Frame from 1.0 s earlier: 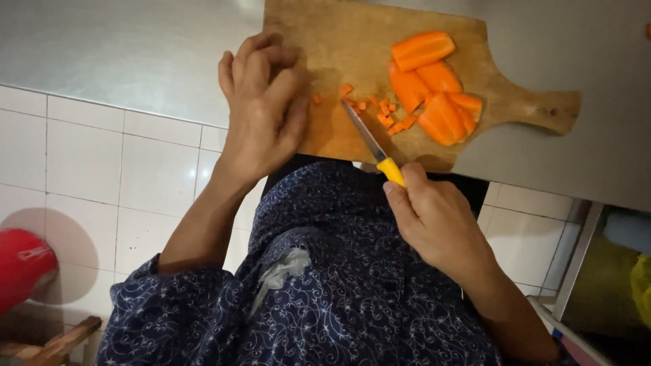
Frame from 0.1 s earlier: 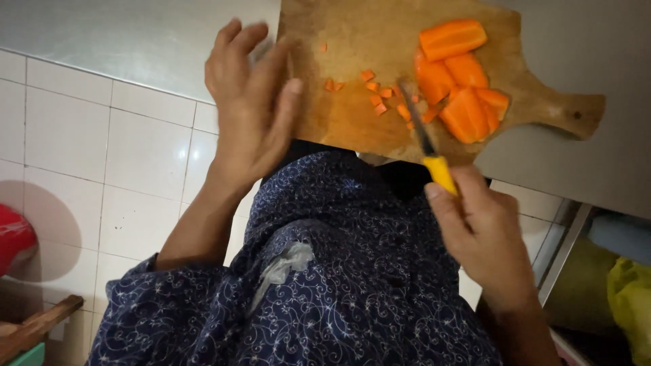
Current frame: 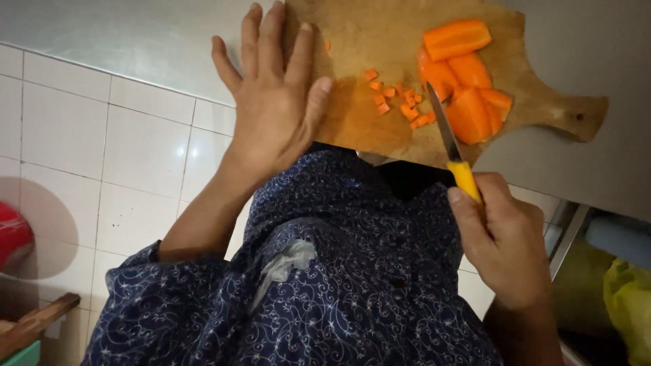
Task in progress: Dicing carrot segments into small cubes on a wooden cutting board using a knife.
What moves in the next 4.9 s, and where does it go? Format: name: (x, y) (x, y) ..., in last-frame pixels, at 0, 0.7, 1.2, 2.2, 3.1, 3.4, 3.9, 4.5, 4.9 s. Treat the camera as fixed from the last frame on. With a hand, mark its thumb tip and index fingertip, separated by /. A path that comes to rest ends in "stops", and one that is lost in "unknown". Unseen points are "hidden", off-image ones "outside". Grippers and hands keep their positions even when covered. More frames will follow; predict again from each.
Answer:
yellow-handled knife: (455, 158) (464, 171) (462, 166) (458, 185) (449, 106) (418, 124) (450, 178) (434, 200) (431, 191)
left hand: (328, 77)/(307, 25) (368, 168)/(384, 187) (378, 153)/(412, 174) (371, 155)/(409, 164) (398, 147)/(410, 160) (388, 163)/(405, 164) (392, 144)/(407, 163) stops
right hand: (456, 196)/(461, 199) (464, 207)/(480, 209) (463, 199)/(474, 208) (462, 212)/(476, 226) (429, 140)/(455, 151) (409, 154)/(417, 128) (450, 208)/(456, 196) (430, 230)/(447, 228) (425, 218)/(449, 220)

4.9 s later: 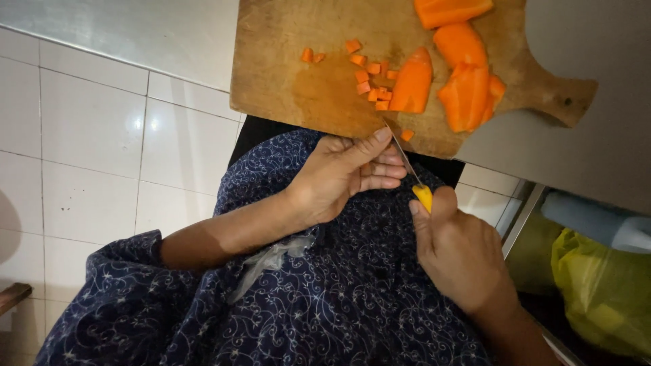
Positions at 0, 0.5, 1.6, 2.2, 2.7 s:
yellow-handled knife: (418, 183) (436, 187) (420, 94) (336, 201) (285, 97)
tapered carrot slab: (412, 82) (412, 82) (424, 53) stops
diced carrot cubes: (373, 82) (373, 82) (373, 82) (341, 160) (326, 164)
left hand: (384, 135)/(401, 156) (363, 166)/(398, 160) (356, 145)/(390, 157) (356, 142)/(345, 149) (339, 139)/(369, 139)
right hand: (412, 211)/(435, 212) (436, 206)/(449, 215) (419, 132)/(403, 84) (360, 201)/(352, 191) (333, 126)/(304, 62)

